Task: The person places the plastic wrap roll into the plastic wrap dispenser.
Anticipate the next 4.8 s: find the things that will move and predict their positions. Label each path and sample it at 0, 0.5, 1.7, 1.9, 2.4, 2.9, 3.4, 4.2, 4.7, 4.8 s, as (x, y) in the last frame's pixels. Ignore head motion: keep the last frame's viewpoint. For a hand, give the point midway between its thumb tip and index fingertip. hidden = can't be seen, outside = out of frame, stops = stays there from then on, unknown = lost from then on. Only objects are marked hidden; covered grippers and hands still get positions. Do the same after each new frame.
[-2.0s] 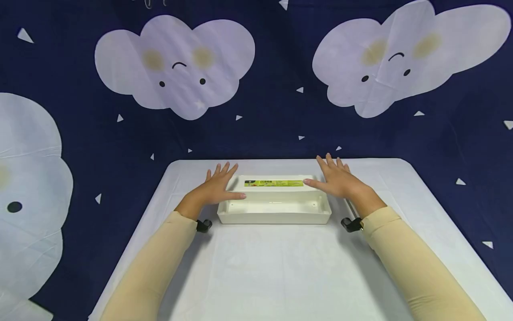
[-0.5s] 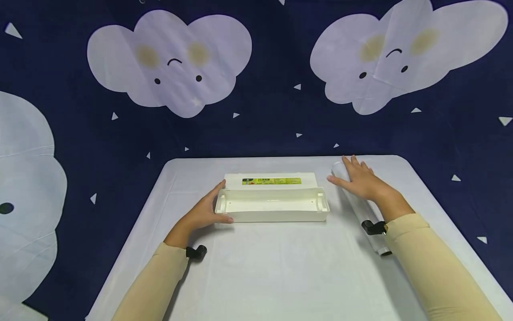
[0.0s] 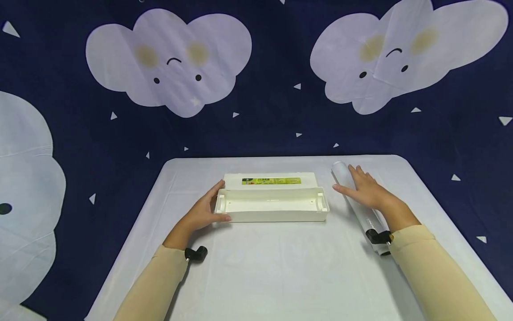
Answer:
plastic wrap roll: (359, 206) (359, 206) (359, 206) (363, 205) (364, 206) (365, 204) (364, 198) (350, 182) (338, 178) (336, 178)
right hand: (344, 175) (351, 181) (358, 197) (359, 198) (361, 198) (362, 197) (361, 190) (346, 175) (334, 172) (332, 172)

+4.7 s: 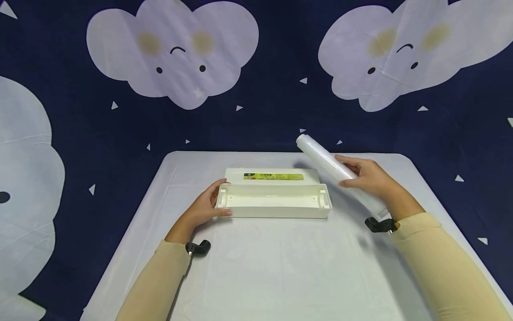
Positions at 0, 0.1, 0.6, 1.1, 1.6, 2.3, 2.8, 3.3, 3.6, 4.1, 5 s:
plastic wrap roll: (343, 177) (341, 176) (329, 174) (316, 174) (306, 175) (294, 179) (288, 184) (284, 188) (283, 190) (280, 193) (275, 195)
right hand: (338, 170) (336, 169) (325, 170) (313, 171) (303, 174) (293, 178) (288, 183) (285, 188) (284, 190) (282, 193) (277, 195)

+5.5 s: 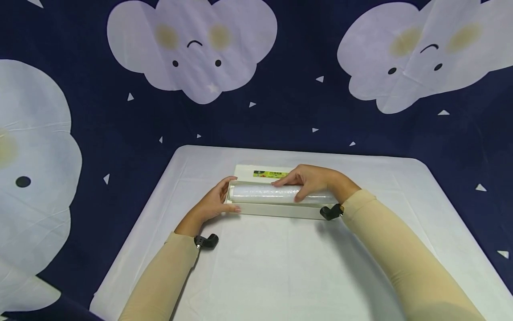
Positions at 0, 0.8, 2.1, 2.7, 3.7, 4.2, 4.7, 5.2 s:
right hand: (286, 195) (284, 196) (284, 198) (284, 198) (291, 193) (309, 189) (324, 183) (333, 189)

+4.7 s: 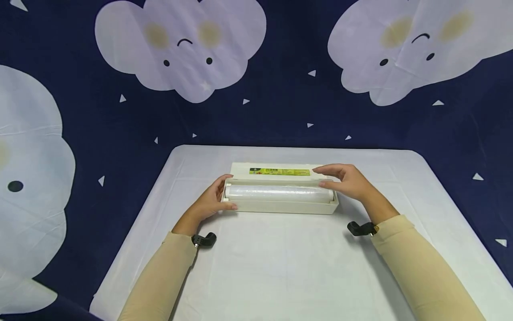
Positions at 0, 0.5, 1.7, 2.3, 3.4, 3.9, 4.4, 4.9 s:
left hand: (235, 192) (235, 192) (235, 192) (235, 192) (232, 187) (228, 162) (232, 159) (235, 168)
right hand: (318, 178) (328, 183) (328, 193) stops

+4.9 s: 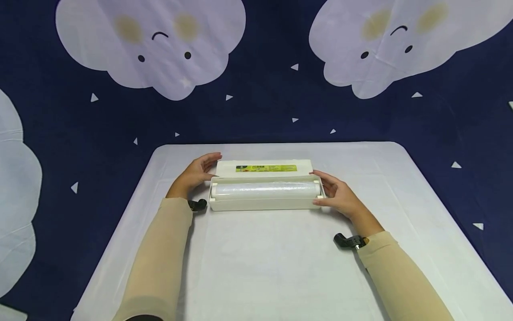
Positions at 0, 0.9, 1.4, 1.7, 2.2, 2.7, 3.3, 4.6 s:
white dispenser lid with green label: (265, 168) (265, 168) (265, 168) (262, 167) (260, 167) (259, 165) (257, 159) (260, 150)

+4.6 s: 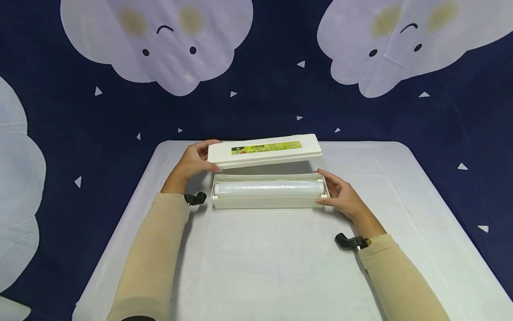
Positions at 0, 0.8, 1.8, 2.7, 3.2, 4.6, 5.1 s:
white dispenser lid with green label: (265, 148) (271, 158) (271, 167) (271, 174) (271, 175) (271, 179) (271, 182)
left hand: (220, 156) (224, 162) (222, 170) (222, 177) (223, 178) (224, 182) (224, 185)
right hand: (318, 187) (318, 187) (320, 188) (319, 187) (326, 179) (320, 179) (319, 183)

